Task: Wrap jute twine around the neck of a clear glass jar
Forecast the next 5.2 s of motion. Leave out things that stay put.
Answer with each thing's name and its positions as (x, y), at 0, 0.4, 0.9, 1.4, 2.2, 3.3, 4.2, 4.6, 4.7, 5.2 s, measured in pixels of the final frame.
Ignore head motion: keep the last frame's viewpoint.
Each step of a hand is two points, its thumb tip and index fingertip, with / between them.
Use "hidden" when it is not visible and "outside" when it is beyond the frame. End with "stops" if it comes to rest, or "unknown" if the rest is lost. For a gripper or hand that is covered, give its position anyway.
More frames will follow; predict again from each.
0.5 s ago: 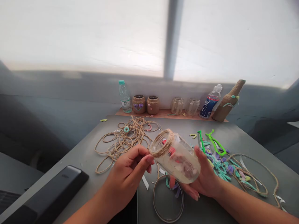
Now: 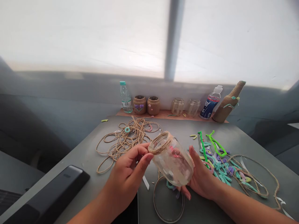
clear glass jar: (173, 159) (178, 163) (172, 159) (176, 162) (178, 164) (167, 176) (167, 180) (165, 175) (165, 175) (168, 170)
jute twine: (161, 147) (164, 147) (160, 144) (164, 149) (163, 149) (167, 161) (166, 159) (164, 152) stops
left hand: (151, 153)/(152, 164) (154, 154)/(151, 166) (152, 150)/(150, 164) (155, 155)/(150, 169) (155, 156)/(149, 172) (154, 158)/(152, 175) (156, 156)/(153, 173) (156, 154)/(156, 168) (156, 154)/(157, 166) (152, 155)/(151, 171)
right hand: (189, 148)/(166, 158) (196, 158)/(167, 163) (193, 156)/(168, 154) (192, 157)/(170, 159) (193, 151)/(169, 166) (184, 167)/(181, 157) (180, 173)/(179, 153) (165, 203)/(171, 146) (164, 203)/(167, 151) (169, 191)/(169, 158)

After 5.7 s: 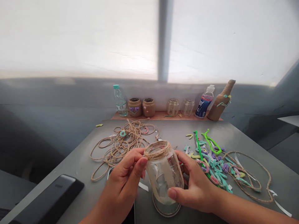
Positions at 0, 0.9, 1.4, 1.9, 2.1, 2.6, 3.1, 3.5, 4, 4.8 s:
clear glass jar: (164, 174) (167, 176) (171, 179) (163, 175) (166, 175) (172, 180) (167, 176) (167, 167) (168, 167) (167, 162)
jute twine: (158, 154) (159, 155) (159, 155) (157, 153) (158, 154) (159, 155) (155, 149) (152, 148) stops
left hand: (146, 159)/(145, 180) (146, 159)/(143, 180) (148, 160)/(145, 180) (145, 159)/(144, 176) (146, 159)/(144, 178) (150, 163)/(152, 183) (146, 159)/(147, 178) (146, 158)/(144, 179) (147, 158)/(145, 180) (146, 159)/(148, 178)
right hand: (167, 195)/(165, 163) (177, 198)/(165, 160) (188, 190)/(167, 174) outside/(165, 153) (176, 202)/(163, 152) (189, 186)/(163, 177) (189, 204)/(161, 155) (182, 183)/(167, 151) (186, 167)/(164, 154) (182, 160)/(163, 151)

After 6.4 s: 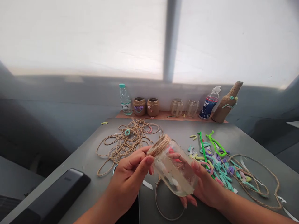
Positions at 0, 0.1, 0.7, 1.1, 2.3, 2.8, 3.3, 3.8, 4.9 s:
clear glass jar: (174, 166) (173, 165) (175, 163) (175, 163) (176, 163) (174, 159) (175, 161) (174, 163) (177, 160)
jute twine: (159, 147) (159, 146) (159, 147) (159, 147) (159, 147) (162, 150) (162, 150) (162, 151) (165, 152)
left hand: (153, 156)/(152, 178) (153, 156)/(151, 177) (151, 155)/(152, 174) (153, 158)/(154, 177) (155, 158)/(158, 180) (157, 162)/(161, 180) (156, 161)/(161, 180) (157, 161)/(154, 181) (158, 162)/(158, 183)
right hand: (192, 159)/(167, 161) (192, 159)/(168, 159) (192, 158)/(167, 160) (192, 154)/(170, 164) (191, 146)/(166, 168) (188, 161)/(169, 152) (191, 149)/(166, 161) (192, 162)/(167, 154) (191, 149)/(168, 163)

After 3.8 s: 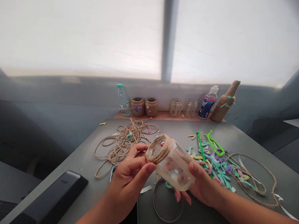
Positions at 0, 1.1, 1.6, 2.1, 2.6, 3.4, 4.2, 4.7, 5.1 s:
clear glass jar: (172, 163) (175, 161) (174, 163) (173, 161) (171, 162) (171, 165) (168, 161) (171, 160) (170, 157)
jute twine: (160, 152) (163, 152) (161, 152) (159, 151) (158, 150) (158, 149) (154, 147) (159, 148) (158, 147)
left hand: (155, 161)/(152, 182) (156, 163)/(156, 184) (154, 163)/(152, 186) (156, 162)/(156, 184) (153, 161)/(151, 184) (153, 159)/(151, 183) (151, 156)/(147, 181) (153, 159)/(150, 182) (151, 157)/(147, 178)
right hand: (191, 162)/(166, 155) (190, 149)/(166, 164) (189, 145)/(168, 165) (186, 163)/(170, 153) (189, 151)/(167, 161) (188, 159)/(166, 160) (190, 158)/(165, 161) (191, 160)/(168, 158) (190, 158)/(167, 155)

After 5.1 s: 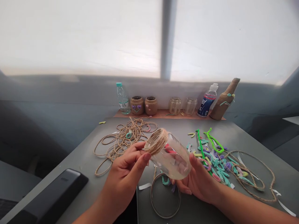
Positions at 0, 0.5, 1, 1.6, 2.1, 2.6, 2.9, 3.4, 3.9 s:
clear glass jar: (169, 154) (171, 156) (169, 157) (170, 158) (170, 158) (170, 160) (166, 158) (172, 162) (170, 156)
jute twine: (157, 144) (159, 145) (157, 147) (159, 147) (158, 145) (158, 147) (157, 146) (160, 150) (159, 147)
left hand: (150, 154)/(146, 175) (155, 159)/(148, 182) (156, 160)/(151, 181) (156, 159)/(149, 184) (155, 158)/(147, 182) (156, 159)/(144, 184) (154, 158)/(147, 181) (155, 162)/(144, 187) (155, 160)/(148, 184)
right hand: (189, 155)/(166, 152) (187, 151)/(166, 157) (184, 168)/(167, 152) (191, 159)/(167, 154) (188, 149)/(167, 159) (188, 160)/(166, 156) (184, 161)/(164, 151) (190, 155)/(166, 163) (185, 162)/(166, 154)

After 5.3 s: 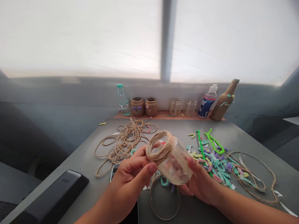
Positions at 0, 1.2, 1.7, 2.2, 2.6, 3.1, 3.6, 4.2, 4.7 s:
clear glass jar: (171, 158) (174, 158) (174, 157) (170, 155) (170, 150) (174, 150) (172, 149) (169, 156) (170, 164)
jute twine: (162, 151) (163, 148) (161, 145) (159, 144) (162, 142) (163, 140) (160, 139) (156, 138) (160, 148)
left hand: (157, 161)/(145, 187) (156, 160)/(148, 184) (156, 158)/(151, 177) (162, 162)/(163, 150) (166, 157)/(169, 151) (165, 150)/(166, 151) unknown
right hand: (188, 155)/(166, 155) (193, 146)/(165, 163) (194, 151)/(167, 159) (191, 145)/(164, 160) (187, 142)/(164, 162) (190, 141)/(171, 160) (190, 142)/(170, 159) (187, 143)/(161, 167) (189, 150)/(166, 169)

